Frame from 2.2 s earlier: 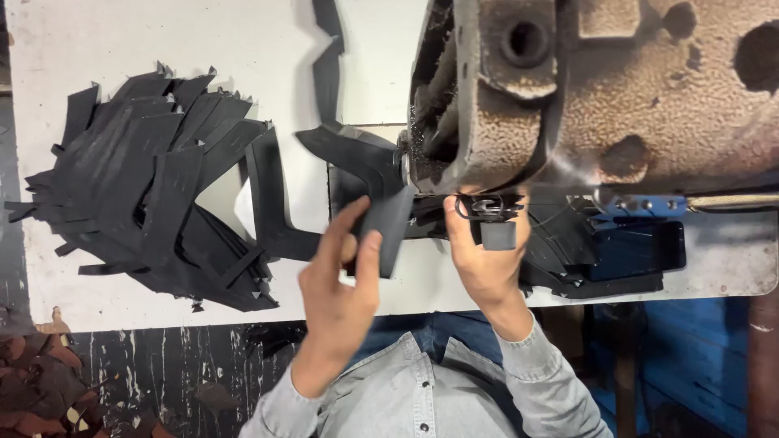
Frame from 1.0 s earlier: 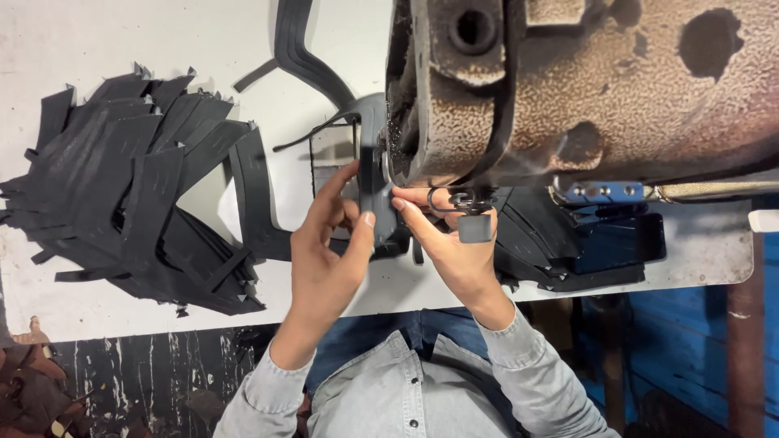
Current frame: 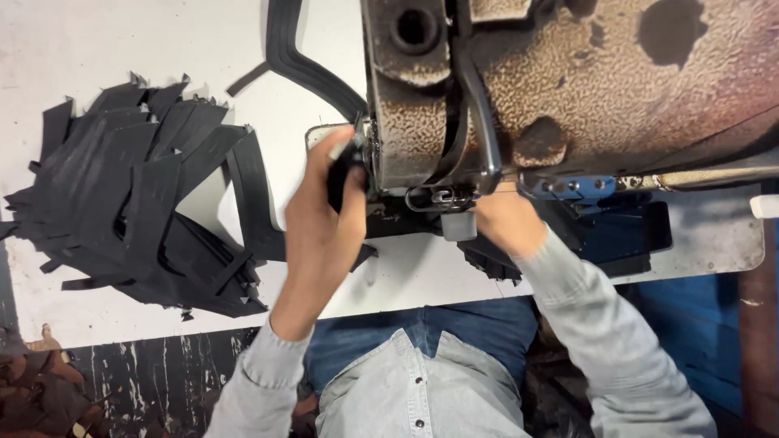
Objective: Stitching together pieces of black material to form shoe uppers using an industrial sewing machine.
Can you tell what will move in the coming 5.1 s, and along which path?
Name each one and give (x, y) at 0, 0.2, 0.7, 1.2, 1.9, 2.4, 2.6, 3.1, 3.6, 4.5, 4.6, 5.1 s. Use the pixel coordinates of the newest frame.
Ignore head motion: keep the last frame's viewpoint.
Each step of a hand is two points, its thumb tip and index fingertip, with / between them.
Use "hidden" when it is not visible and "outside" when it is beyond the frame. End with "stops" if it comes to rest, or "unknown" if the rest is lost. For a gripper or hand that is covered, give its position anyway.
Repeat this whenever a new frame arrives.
black V-shaped upper piece with tab: (285, 57) (277, 50) (233, 66) stops
black V-shaped upper piece: (348, 164) (345, 138) (333, 50) stops
black V-shaped upper piece: hidden (423, 257) (398, 257) (394, 264) (397, 231) (403, 203) (405, 220) (396, 215) (386, 158) (368, 84) (368, 84) hidden
black V-shaped upper piece: hidden hidden hidden hidden hidden hidden hidden hidden (485, 259) (388, 272) (385, 273) (392, 258)
left hand: (358, 173)/(350, 133) (385, 120)/(382, 90) (380, 218)/(369, 175) (375, 206)/(367, 164) (382, 252)/(369, 208) (376, 194)/(379, 173) (367, 168)/(372, 142) (381, 268)/(376, 228) (380, 205)/(375, 173) (381, 238)/(375, 207) (379, 230)/(372, 198) (376, 242)/(362, 199)
right hand: (458, 193)/(447, 184) (419, 212)/(430, 230) (403, 265)/(424, 209) (411, 289)/(413, 274) (427, 236)/(424, 216) (444, 198)/(436, 190) (417, 222)/(429, 199) (406, 240)/(421, 196) (459, 256)/(485, 224) (392, 326)/(401, 304) (399, 313)/(402, 300) (418, 277)/(414, 264)

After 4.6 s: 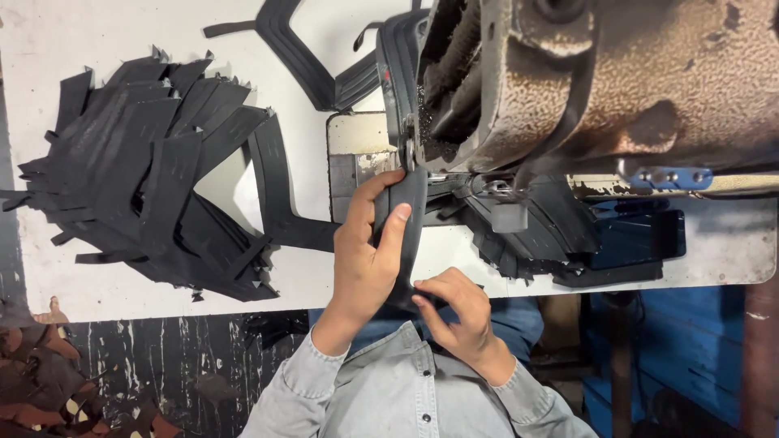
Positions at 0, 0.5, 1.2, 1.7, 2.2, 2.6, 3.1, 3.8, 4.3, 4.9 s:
black V-shaped upper piece: (399, 55) hidden hidden hidden hidden hidden hidden (407, 244) (407, 236) (405, 187)
black V-shaped upper piece: (402, 255) (410, 241) (412, 177) (412, 201) (410, 159) (407, 102) (384, 131) (368, 160) stops
left hand: (404, 209)/(398, 176) (400, 222)/(387, 177) (400, 179)/(393, 141) (404, 224)/(390, 176) (402, 200)/(391, 161) (409, 152)/(398, 115) (391, 110)/(369, 112) (406, 266)/(391, 212) (405, 277)/(380, 219) (398, 216)/(381, 167)
right hand: (416, 296)/(421, 283) (440, 259)/(439, 246) (468, 186)/(469, 179) (433, 204)/(438, 172) (438, 189)/(440, 173) (443, 192)/(443, 175) (471, 193)/(463, 180) (425, 195)/(421, 172) (430, 193)/(426, 175) (432, 190)/(429, 170)

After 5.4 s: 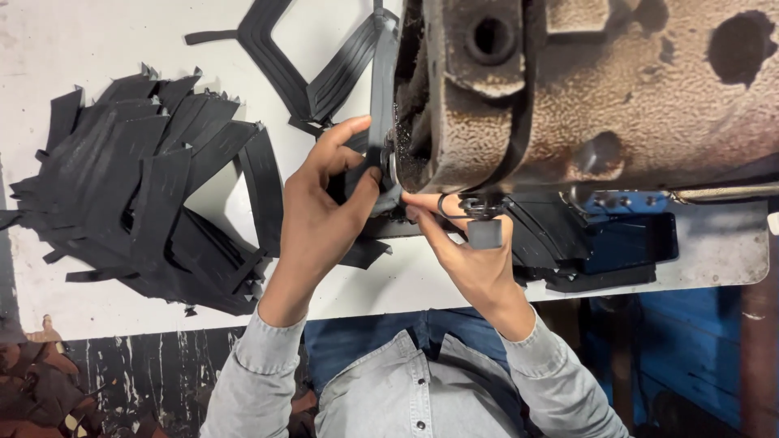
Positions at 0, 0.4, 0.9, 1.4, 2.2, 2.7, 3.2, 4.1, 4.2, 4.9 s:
black V-shaped upper piece: (385, 164) (339, 135) hidden hidden (353, 187) stops
black V-shaped upper piece: (364, 204) (381, 214) (370, 184) (382, 180) (370, 167) (356, 155) (288, 206) (308, 261) stops
purple-handled thread snips: hidden hidden hidden hidden hidden hidden hidden (572, 314) (411, 342) (366, 314)
left hand: (374, 175)/(366, 120) (376, 187)/(381, 172) (378, 262)/(356, 219) (386, 267)/(362, 219) (384, 182)/(371, 155) (381, 177)/(382, 157) (344, 269)/(346, 255) (363, 330)/(367, 315) (404, 369)/(392, 338) (378, 322)/(371, 286)
right hand: (416, 213)/(412, 198) (445, 206)/(450, 194) (407, 219)/(405, 201) (414, 216)/(410, 197) (457, 204)/(461, 201) (692, 265)/(690, 256) (712, 234)/(716, 224) (594, 318)/(592, 315) (452, 332)/(450, 325) (410, 280)/(395, 270)

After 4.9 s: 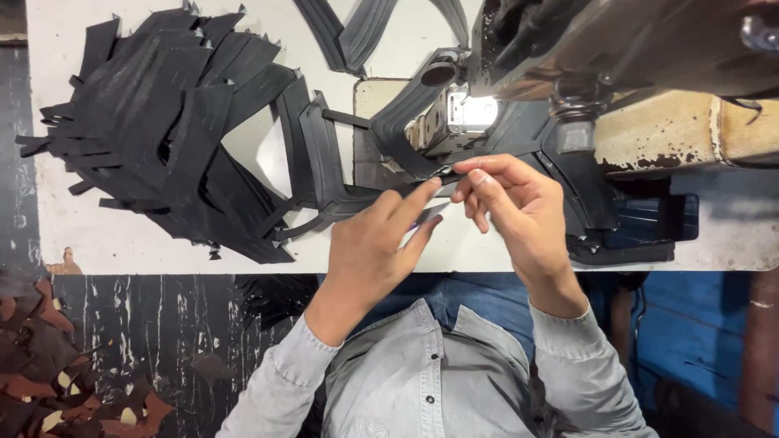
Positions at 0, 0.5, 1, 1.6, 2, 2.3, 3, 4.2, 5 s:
purple-handled thread snips: (426, 213) (428, 156) (456, 199) (404, 204) (380, 205) (428, 191) (443, 171) (542, 162) (517, 195)
left hand: (436, 224)/(436, 181) (447, 154)/(432, 124) (473, 208)/(477, 182) (423, 209)/(413, 177) (405, 194)/(402, 176) (452, 185)/(445, 158) (472, 155)/(486, 137) (582, 124)/(600, 69) (458, 185)/(459, 170)
right hand: (478, 175)/(459, 168) (538, 168)/(530, 149) (527, 148)/(514, 139) (457, 132)/(452, 124) (504, 199)/(504, 199) (568, 311)/(568, 304) (565, 386)/(562, 388) (479, 193)/(472, 164) (540, 328)/(533, 323)

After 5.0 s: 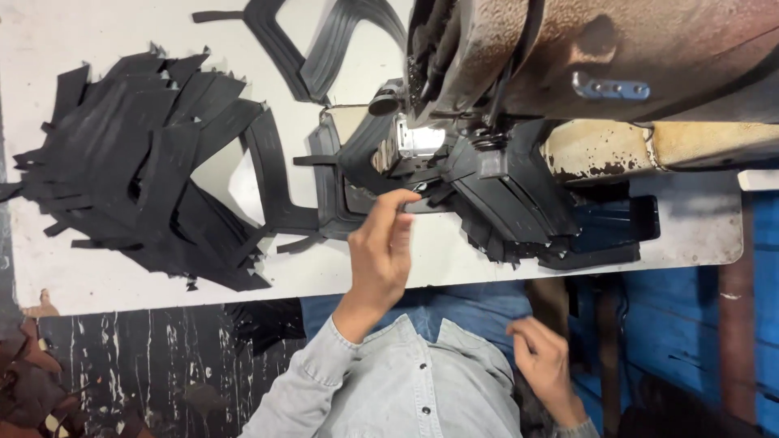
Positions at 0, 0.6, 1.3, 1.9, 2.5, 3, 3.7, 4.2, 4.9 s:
purple-handled thread snips: (446, 220) (453, 227) (419, 216) (384, 224) (374, 209) (385, 239) (415, 233) (411, 229) (418, 226)
left hand: (404, 209)/(406, 193) (471, 231)/(463, 189) (410, 228)/(432, 189) (409, 210)/(408, 194) (400, 195)/(373, 156) (408, 230)/(387, 181) (439, 246)/(420, 199) (417, 230)/(431, 171) (432, 235)/(410, 189)
right hand: (514, 335)/(507, 331) (490, 199)/(479, 185) (447, 186)/(445, 179) (418, 160)/(409, 156) (465, 193)/(466, 188) (476, 194)/(477, 191) (457, 211)/(457, 203) (446, 203)/(450, 195) (428, 222)/(431, 212)

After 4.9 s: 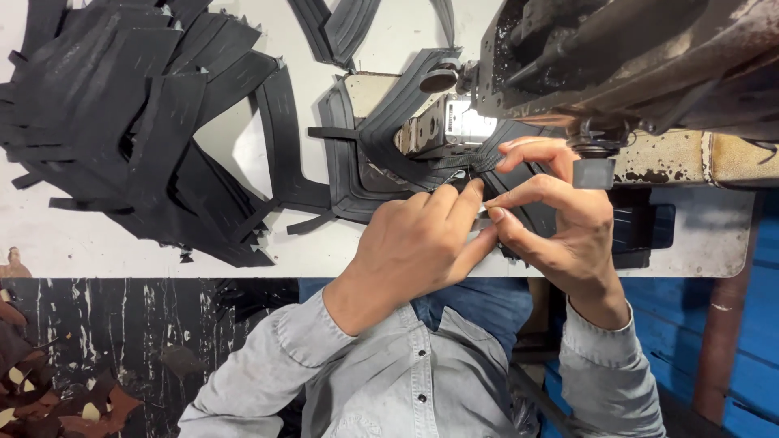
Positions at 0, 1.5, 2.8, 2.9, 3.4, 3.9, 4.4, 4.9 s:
purple-handled thread snips: (477, 221) (424, 148) (407, 128) (415, 122) (333, 257) (351, 280) (527, 246) (634, 217)
left hand: (491, 232)/(475, 178) (444, 128)/(435, 116) (429, 109)/(421, 36) (433, 125)/(435, 68) (306, 205)/(382, 194) (310, 224)/(391, 226) (460, 283)/(475, 246) (411, 212)/(411, 197)
right hand: (492, 219)/(498, 208) (492, 150)/(510, 108) (510, 146)/(511, 144) (530, 169)/(527, 166) (398, 298)/(417, 236) (589, 372)/(591, 357) (534, 250)/(528, 235) (632, 223)/(642, 205)

